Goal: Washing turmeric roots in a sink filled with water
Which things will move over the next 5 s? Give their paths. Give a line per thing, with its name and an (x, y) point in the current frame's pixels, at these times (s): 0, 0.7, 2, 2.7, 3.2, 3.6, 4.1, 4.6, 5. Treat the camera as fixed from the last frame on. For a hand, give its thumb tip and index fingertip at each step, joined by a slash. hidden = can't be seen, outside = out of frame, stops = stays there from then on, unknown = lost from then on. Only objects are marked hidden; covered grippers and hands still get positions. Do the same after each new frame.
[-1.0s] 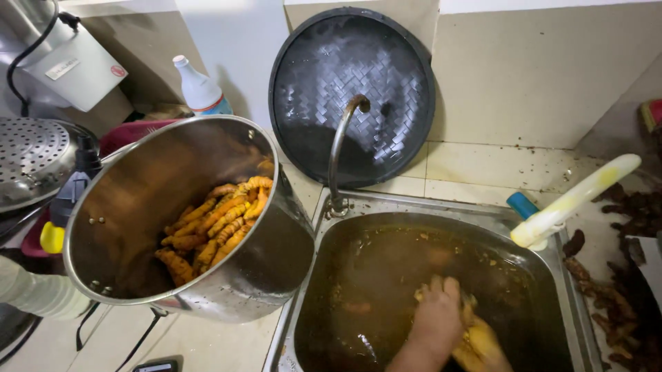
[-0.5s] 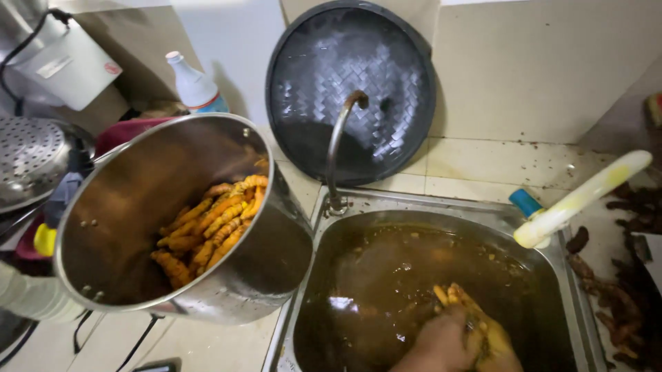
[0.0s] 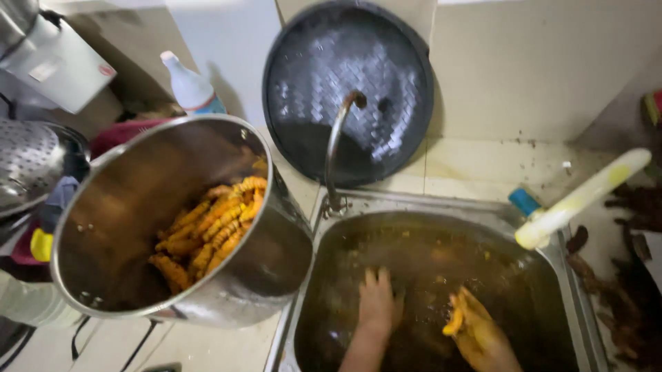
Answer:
dark metal scouring pad: hidden hidden (400, 280) (413, 283) (419, 293) (428, 302) (419, 299) (374, 295) (372, 298)
handful of orange turmeric roots: (454, 317) (427, 321) (440, 305) (460, 296) (465, 297) (458, 304) (454, 317) (463, 273) (199, 208)
left hand: (409, 296)/(391, 277) (405, 290)/(399, 290) (411, 288)/(400, 275) (422, 297)/(414, 279) (427, 292)/(417, 283) (439, 301)/(427, 287) (427, 297)/(417, 284) (378, 307)/(370, 288) (364, 309)/(356, 287)
right hand: (463, 302)/(459, 292) (431, 314)/(422, 312) (446, 304)/(435, 293) (466, 299)/(458, 286) (471, 293)/(462, 283) (462, 294)/(451, 285) (458, 303)/(457, 297) (467, 272)/(466, 262) (234, 207)/(230, 144)

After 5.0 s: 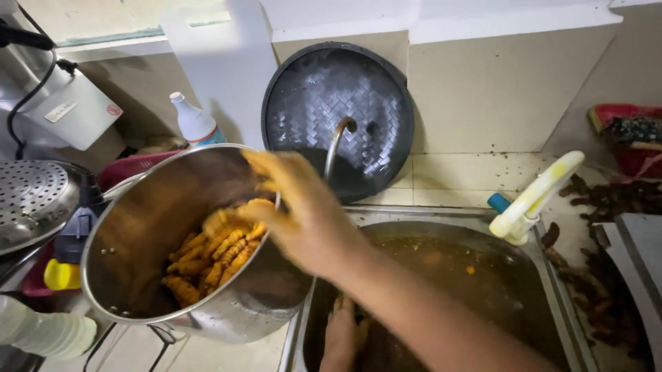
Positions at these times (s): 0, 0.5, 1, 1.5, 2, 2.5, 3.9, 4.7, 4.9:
handful of orange-brown turmeric roots: hidden hidden (449, 351) (447, 322) (455, 336) (452, 335) (430, 323) (429, 344) (427, 331)
left hand: (365, 325)/(356, 303) (378, 321)/(368, 306) (380, 323)/(369, 307) (380, 328)/(369, 309) (451, 331)/(445, 315) (455, 330)/(440, 308) (380, 296)/(370, 278) (414, 307)/(406, 296) (382, 298)/(369, 286)
right hand: (254, 218)/(251, 166) (434, 354)/(422, 345) (433, 332)/(435, 342) (446, 298)/(429, 307) (446, 326)/(440, 321) (451, 318)/(444, 315) (431, 324)/(428, 309) (421, 334)/(415, 325) (419, 334)/(418, 317)

